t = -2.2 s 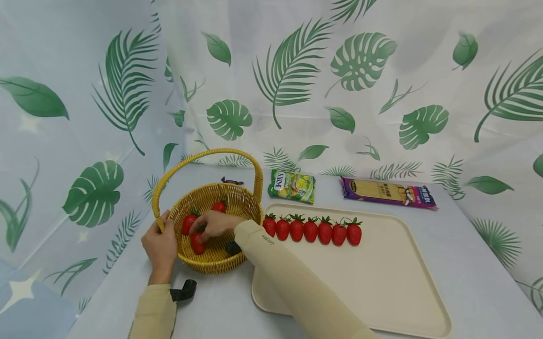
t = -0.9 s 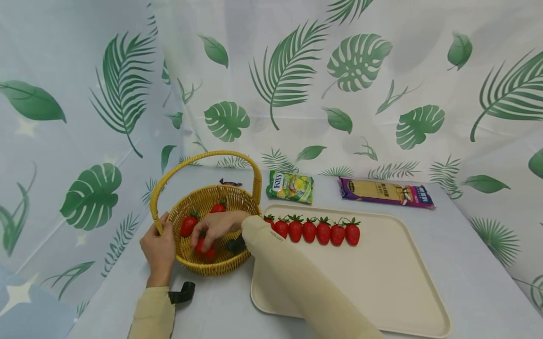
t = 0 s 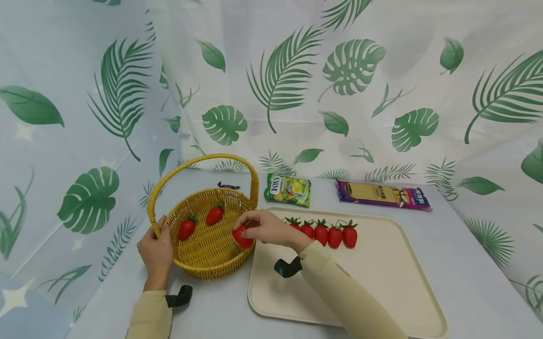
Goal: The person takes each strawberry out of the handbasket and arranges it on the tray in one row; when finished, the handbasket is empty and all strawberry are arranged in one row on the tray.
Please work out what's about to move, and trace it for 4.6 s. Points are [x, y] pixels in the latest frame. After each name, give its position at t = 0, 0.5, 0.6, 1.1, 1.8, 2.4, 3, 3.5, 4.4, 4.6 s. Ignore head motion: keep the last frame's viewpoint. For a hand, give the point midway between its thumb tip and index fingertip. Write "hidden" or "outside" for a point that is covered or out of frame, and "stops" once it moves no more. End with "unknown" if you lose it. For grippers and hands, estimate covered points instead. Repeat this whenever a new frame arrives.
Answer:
red strawberry: [243, 236] [288, 238] [294, 236] [323, 217] [349, 216] [368, 219] [375, 228] [366, 237] stops
right hand: [248, 231] [292, 231] [299, 230] [330, 213] [358, 208] [376, 212] [382, 222] [374, 231] [385, 213] [376, 207]

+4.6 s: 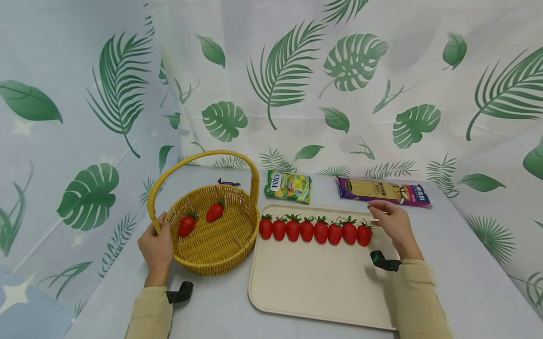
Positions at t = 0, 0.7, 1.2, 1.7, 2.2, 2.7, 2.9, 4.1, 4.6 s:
red strawberry: [215, 212] [215, 212] [215, 212] [213, 213] [215, 213] [211, 220] [211, 223] [206, 219] [209, 222]
right hand: [376, 204] [278, 208] [232, 218] [224, 207] [225, 201] [220, 214] [219, 218] [212, 219] [217, 218]

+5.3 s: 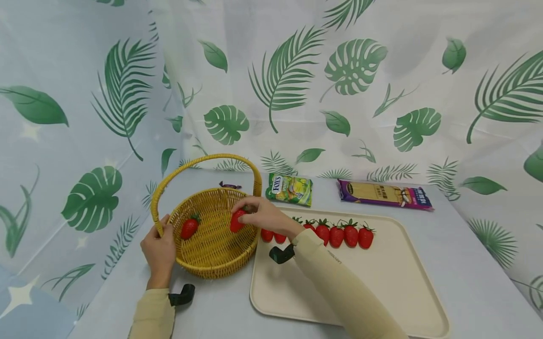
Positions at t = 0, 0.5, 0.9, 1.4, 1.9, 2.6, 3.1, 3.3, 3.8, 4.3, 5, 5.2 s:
red strawberry: [238, 220] [262, 222] [288, 221] [340, 216] [366, 213] [393, 226] [389, 236] [386, 238] [383, 238] stops
right hand: [245, 216] [270, 218] [297, 217] [346, 209] [375, 208] [398, 219] [394, 227] [389, 229] [388, 229] [396, 224] [334, 201] [302, 199]

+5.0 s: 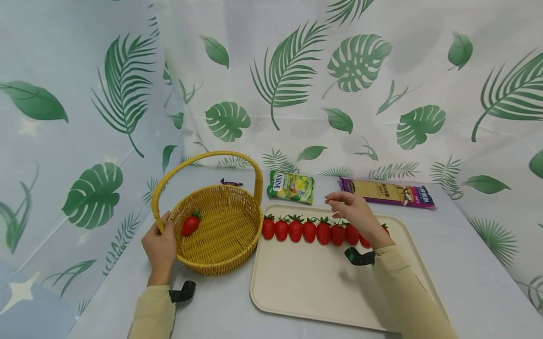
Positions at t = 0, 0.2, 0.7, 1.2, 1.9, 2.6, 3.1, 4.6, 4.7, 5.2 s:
red strawberry: [190, 225] [190, 225] [190, 225] [190, 225] [189, 226] [185, 244] [190, 253] [250, 220] [259, 217] [303, 215]
right hand: [336, 200] [303, 198] [235, 211] [214, 208] [202, 220] [194, 241] [196, 252] [255, 216] [264, 213] [310, 211]

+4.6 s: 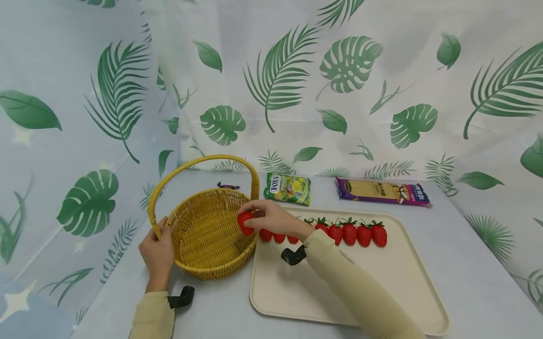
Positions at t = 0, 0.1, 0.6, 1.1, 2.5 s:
red strawberry: [246, 222] [255, 220] [300, 216] [342, 222] [397, 233]
right hand: [251, 218] [261, 215] [306, 211] [348, 215] [405, 226]

